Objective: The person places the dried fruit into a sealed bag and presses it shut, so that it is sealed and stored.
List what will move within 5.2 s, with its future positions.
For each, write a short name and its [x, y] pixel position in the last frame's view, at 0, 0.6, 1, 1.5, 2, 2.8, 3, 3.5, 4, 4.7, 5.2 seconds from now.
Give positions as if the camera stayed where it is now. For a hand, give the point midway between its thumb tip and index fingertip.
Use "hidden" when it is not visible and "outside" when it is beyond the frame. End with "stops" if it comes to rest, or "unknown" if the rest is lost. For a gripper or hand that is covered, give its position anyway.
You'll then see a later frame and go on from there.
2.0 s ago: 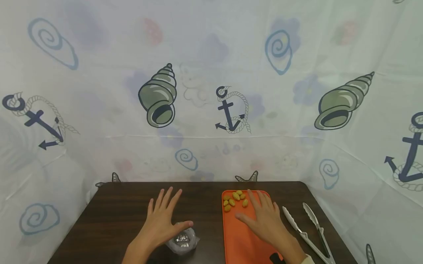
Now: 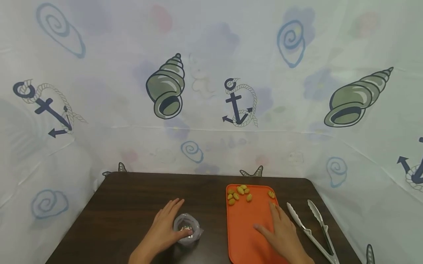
left hand: [183, 214] [182, 221] [182, 224] stops
right hand: [255, 212] [261, 216] [266, 219] [273, 221] [279, 223] [286, 224] [288, 224] [294, 224] [298, 225] [304, 224] [305, 224]

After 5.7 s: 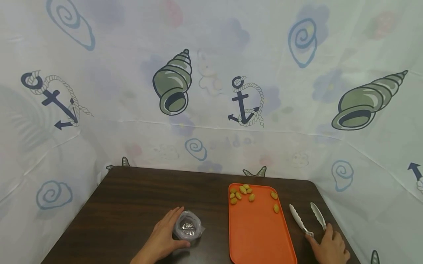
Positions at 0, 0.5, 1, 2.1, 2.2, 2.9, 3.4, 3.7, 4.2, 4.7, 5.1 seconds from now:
white and metal tongs: [320, 234] [320, 234] [320, 235] [319, 233] [320, 233] [322, 230] [319, 227] [315, 228] [312, 228] [309, 229] [305, 231]
right hand: [312, 229] [311, 230] [312, 230] [313, 232] [313, 232] [315, 229] [311, 226] [307, 225] [302, 226] [299, 228] [297, 229]

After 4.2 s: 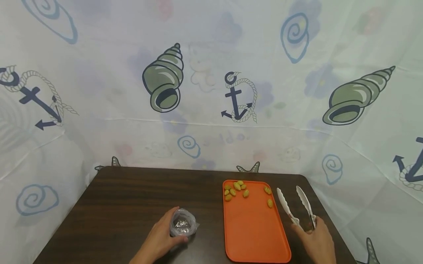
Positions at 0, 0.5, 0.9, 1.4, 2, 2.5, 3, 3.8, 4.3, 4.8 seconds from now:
white and metal tongs: [305, 221] [302, 223] [298, 225] [287, 222] [283, 218] [283, 217] [280, 223] [275, 222] [273, 222] [271, 221]
yellow-green dried fruit: [270, 203] [270, 203] [270, 203] [270, 203] [270, 203] [268, 196] [267, 200] [265, 202] [259, 200] [257, 197]
left hand: [179, 222] [178, 223] [178, 222] [176, 213] [178, 208] [178, 209] [176, 212] stops
right hand: [296, 220] [293, 222] [290, 223] [279, 221] [277, 219] [277, 216] [274, 223] [269, 224] [266, 224] [264, 222]

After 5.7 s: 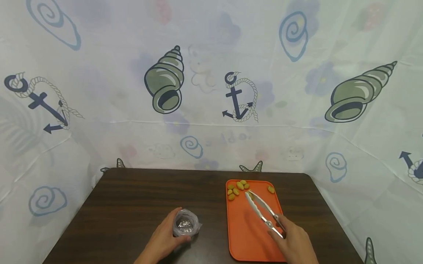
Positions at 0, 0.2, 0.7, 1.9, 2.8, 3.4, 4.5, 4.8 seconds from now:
white and metal tongs: [273, 221] [271, 222] [267, 223] [252, 227] [245, 228] [239, 227] [231, 227] [228, 228]
yellow-green dried fruit: [251, 197] [248, 197] [243, 198] [225, 203] [218, 205] [213, 205] [204, 208] [201, 209]
right hand: [264, 225] [262, 225] [258, 226] [242, 229] [234, 230] [230, 228] [223, 229] [221, 229]

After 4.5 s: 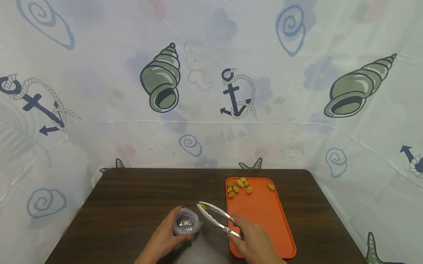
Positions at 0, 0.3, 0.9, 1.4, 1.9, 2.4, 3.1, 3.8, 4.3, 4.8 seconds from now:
white and metal tongs: [230, 225] [227, 226] [222, 227] [219, 227] [214, 228] [213, 230] [215, 229] [225, 227] [228, 228] [232, 225]
yellow-green dried fruit: [204, 207] [200, 208] [195, 210] [192, 212] [189, 214] [188, 216] [189, 222] [190, 228] stops
right hand: [223, 227] [220, 227] [217, 227] [213, 228] [210, 228] [208, 230] [211, 229] [218, 226] [220, 227] [225, 225]

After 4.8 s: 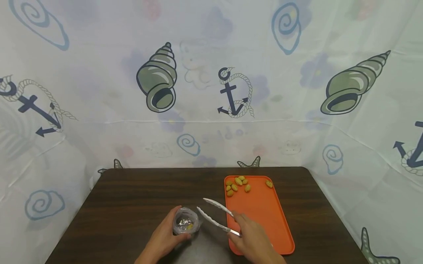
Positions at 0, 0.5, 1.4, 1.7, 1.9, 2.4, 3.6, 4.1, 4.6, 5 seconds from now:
white and metal tongs: [231, 223] [235, 220] [240, 214] [243, 213] [243, 213] [245, 213] [251, 210] stops
right hand: [224, 223] [227, 221] [233, 215] [235, 214] [236, 214] [238, 213] [244, 210] stops

